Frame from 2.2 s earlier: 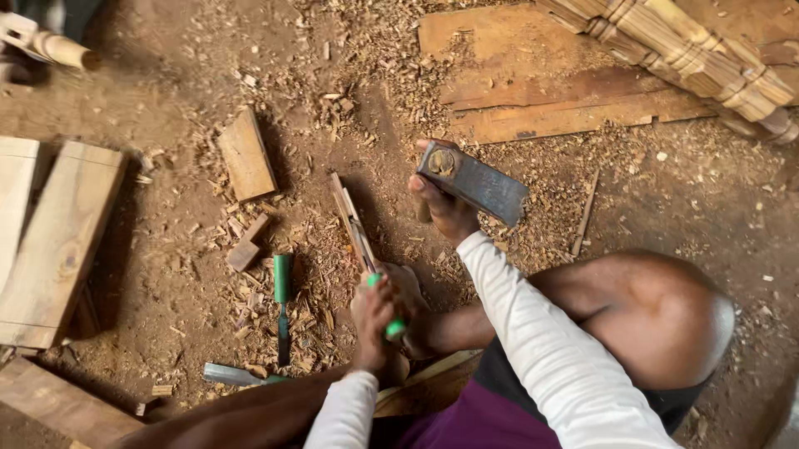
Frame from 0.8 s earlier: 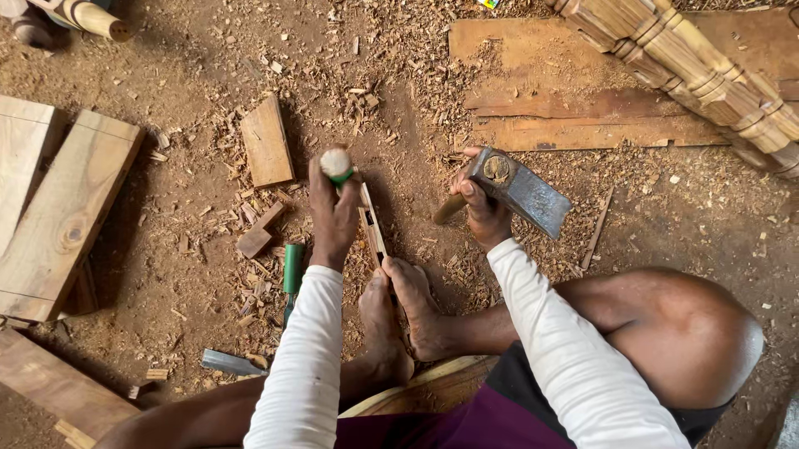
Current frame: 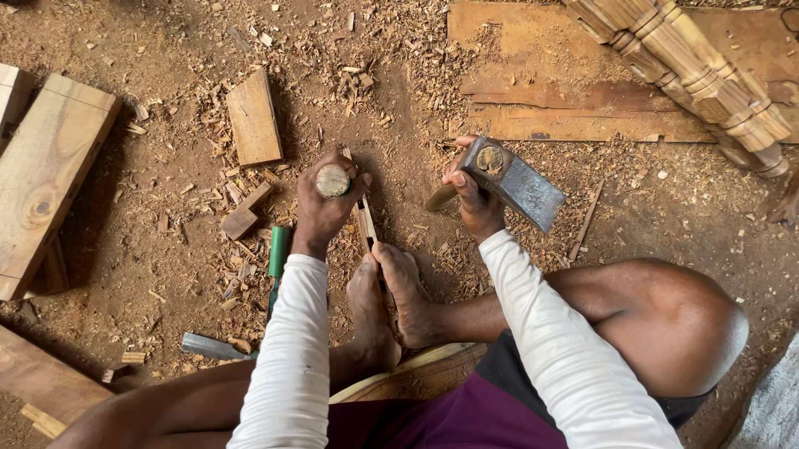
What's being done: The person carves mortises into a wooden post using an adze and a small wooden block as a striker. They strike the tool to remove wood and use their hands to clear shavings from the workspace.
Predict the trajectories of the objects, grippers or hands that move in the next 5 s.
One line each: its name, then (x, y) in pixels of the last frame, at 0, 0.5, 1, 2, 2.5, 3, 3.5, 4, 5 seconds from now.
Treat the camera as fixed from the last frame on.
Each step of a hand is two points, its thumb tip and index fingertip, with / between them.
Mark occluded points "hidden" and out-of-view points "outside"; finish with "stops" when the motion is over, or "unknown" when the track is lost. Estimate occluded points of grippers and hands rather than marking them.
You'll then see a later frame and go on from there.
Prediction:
steel adze with wooden handle: (507, 182) (417, 207) (462, 194) (490, 179) (481, 180) (494, 177) (488, 187) (497, 195) (493, 194)
chisel with bright green handle: (333, 183) (336, 175) (339, 168) (357, 120) (338, 136) (359, 141) (348, 178) (377, 245) (332, 223)
left hand: (365, 173)/(354, 175) (379, 206)/(369, 176) (367, 160)/(358, 162) (372, 108)/(368, 111) (350, 100)/(341, 102) (364, 138)/(357, 130) (373, 157)/(364, 162) (392, 250)/(393, 229) (365, 233)/(341, 220)
right hand: (457, 175)/(460, 143) (359, 215)/(374, 164) (410, 186)/(423, 146) (437, 171)/(435, 159) (427, 172)/(437, 137) (437, 167)/(447, 138) (438, 178)/(444, 149) (448, 180)/(452, 151) (444, 183)/(455, 154)

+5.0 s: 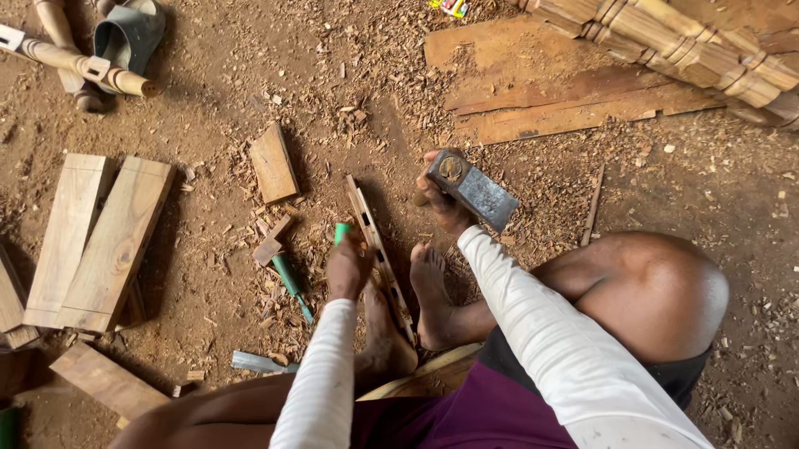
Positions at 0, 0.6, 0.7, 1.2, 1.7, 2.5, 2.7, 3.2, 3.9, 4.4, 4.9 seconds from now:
steel adze with wooden handle: (468, 188) (487, 183) (491, 181) (490, 176) (493, 181) (487, 183) (483, 186) stops
chisel with bright green handle: (341, 242) (341, 250) (341, 252) (342, 261) stops
wooden piece with mortises: (380, 256) (360, 216) (355, 232) (372, 250) (347, 249) (377, 213) (380, 210) (374, 213) (369, 218) (371, 215) (366, 206)
left hand: (374, 249)/(354, 240) (347, 217)/(365, 215) (347, 227)/(370, 221) (359, 249)/(365, 234) (368, 253)/(363, 246) (370, 216)/(367, 232) (375, 219)/(382, 236) (395, 248)/(370, 238) (363, 229)/(351, 221) (380, 233)/(368, 232) (358, 226)/(350, 225)
right hand: (417, 184)/(429, 158) (437, 174)/(442, 153) (443, 170)/(448, 150) (443, 166)/(446, 147) (447, 171)/(450, 151) (443, 177)/(446, 156) (435, 181)/(439, 160) (433, 182)/(438, 159) (440, 178)/(447, 156) (443, 177)/(448, 155) (433, 177)/(442, 156)

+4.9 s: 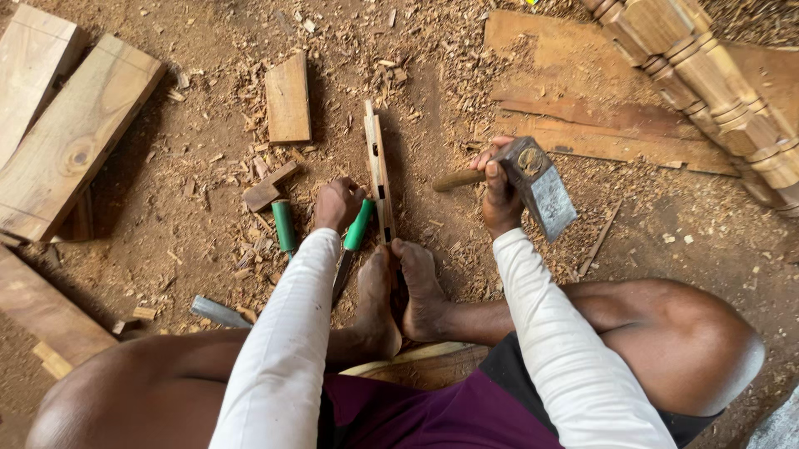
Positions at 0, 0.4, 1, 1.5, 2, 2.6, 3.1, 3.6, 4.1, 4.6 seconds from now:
steel adze with wooden handle: (532, 185) (533, 186) (529, 179) (527, 177) (522, 171) (521, 173) (513, 173) (507, 173) (496, 176) (491, 214)
chisel with bright green handle: (350, 247) (352, 228) (355, 159) (354, 155) (359, 168) (344, 155) (354, 166) (351, 171) (355, 176) (384, 200)
left hand: (365, 189)/(354, 185) (361, 232)/(343, 218) (388, 166)/(380, 167) (401, 171)/(387, 176) (405, 189)/(394, 197) (390, 178)/(376, 178) (401, 180)/(385, 183) (394, 183)/(381, 189) (388, 182)/(382, 191) (419, 216)/(407, 203)
right hand: (488, 164)/(494, 141) (491, 167)/(496, 142) (481, 162)/(491, 138) (485, 164)/(494, 139) (481, 159)/(491, 135) (478, 162)/(488, 135) (466, 164)/(477, 137) (458, 167)/(471, 137) (442, 168)/(458, 137) (399, 235)/(428, 125)

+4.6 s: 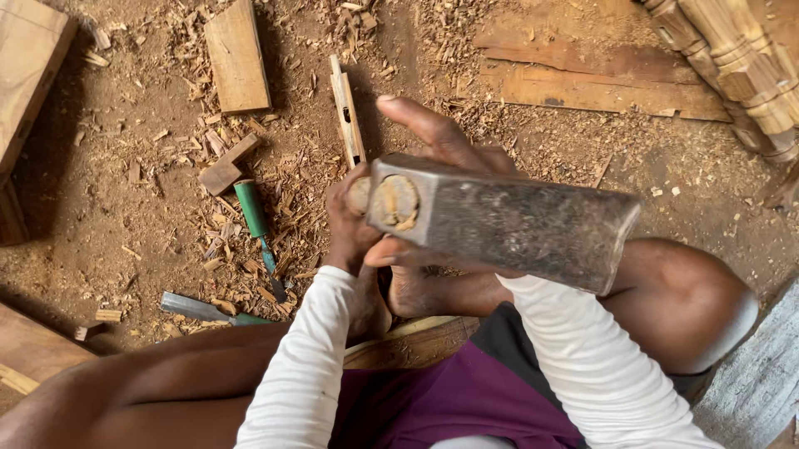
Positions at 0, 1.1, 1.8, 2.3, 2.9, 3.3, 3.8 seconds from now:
steel adze with wooden handle: (493, 224) (430, 229) (493, 166) (498, 167) (506, 163) (499, 167) (496, 169)
chisel with bright green handle: (360, 196) hidden (303, 168) (287, 186) (341, 234) stops
chisel with dark green handle: (260, 237) (260, 237) (260, 237) (260, 237) (259, 233) (266, 193) (376, 183)
left hand: (400, 199)/(386, 184) (378, 208)/(374, 197) (323, 155)/(311, 161) (312, 176)/(278, 170) (255, 191)/(221, 185) (271, 160)/(259, 149) (385, 160)/(366, 147)
right hand: (383, 254)/(408, 114) (364, 251)/(369, 179) (434, 163)/(437, 111) (445, 162)/(450, 114) (448, 158)/(453, 109) (440, 162)/(445, 114) (443, 167)/(443, 118)

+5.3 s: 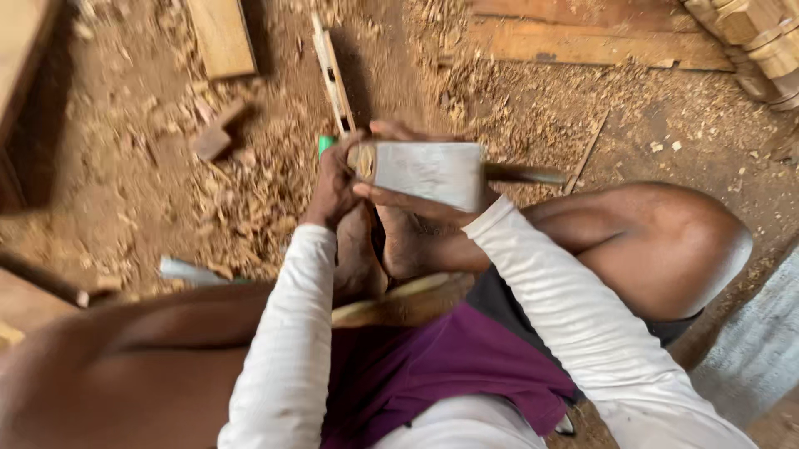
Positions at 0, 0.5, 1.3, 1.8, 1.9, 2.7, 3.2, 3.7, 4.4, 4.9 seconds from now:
steel adze with wooden handle: (427, 175) (443, 169) (484, 146) (461, 143) (405, 142) (423, 179) (413, 165) (443, 168) (467, 123) (499, 110)
chisel with dark green handle: (358, 160) (360, 163) (339, 120) (356, 135) (350, 145) (321, 128) (354, 154) (309, 145) (279, 142) (276, 161)
left hand: (383, 168)/(365, 127) (375, 170)/(365, 140) (363, 131)/(349, 135) (385, 153)/(375, 142) (389, 168)/(378, 137) (335, 118)/(326, 123) (381, 168)/(367, 136) (346, 122)/(336, 131) (357, 123)/(339, 117) (357, 132)/(337, 136)
right hand: (366, 193)/(369, 129) (371, 190)/(377, 137) (401, 166)/(410, 100) (373, 172)/(385, 98) (352, 182)/(366, 121) (360, 203)/(364, 138) (356, 188)/(363, 121) (366, 188)/(375, 109) (399, 124)/(413, 68) (445, 101)/(451, 60)

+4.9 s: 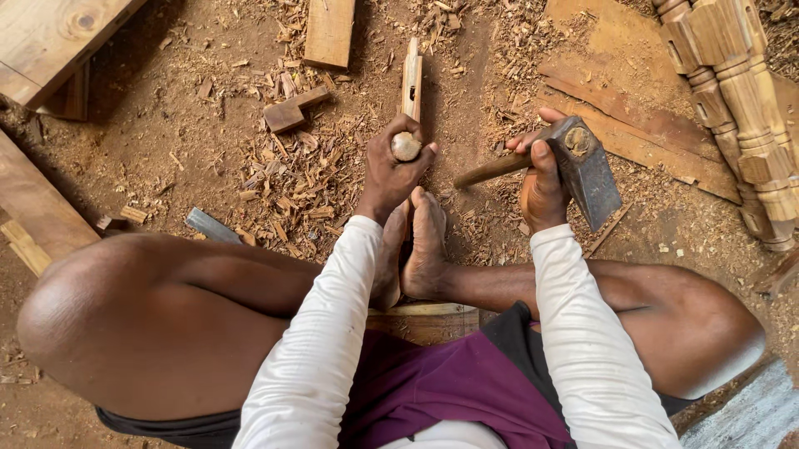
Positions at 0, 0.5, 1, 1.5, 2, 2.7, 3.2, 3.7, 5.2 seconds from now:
steel adze with wooden handle: (579, 167) (571, 165) (555, 170) (506, 180) (528, 191) (465, 181) (546, 175) (558, 160) (559, 165)
chisel with bright green handle: (374, 184) (374, 184) (374, 184) (374, 184) (374, 184) (374, 184) (374, 184) (374, 184) (416, 127)
chisel with dark green handle: (406, 147) (407, 151) (418, 169) (408, 160) (397, 151) (392, 134) (388, 120) (360, 145) (354, 173)
left hand: (435, 144)/(417, 142) (435, 149)/(422, 150) (445, 166)/(432, 163) (444, 178)/(446, 161) (428, 164)/(421, 155) (446, 184)/(437, 145) (439, 119)/(416, 115) (378, 158)/(359, 127) (444, 124)/(429, 131)
right hand: (538, 144)/(546, 111) (528, 145)/(537, 111) (496, 159)/(514, 107) (428, 199)/(443, 134) (452, 202)/(466, 143) (424, 198)/(443, 154) (489, 154)/(503, 109) (506, 141)/(520, 108) (508, 141)/(521, 110)

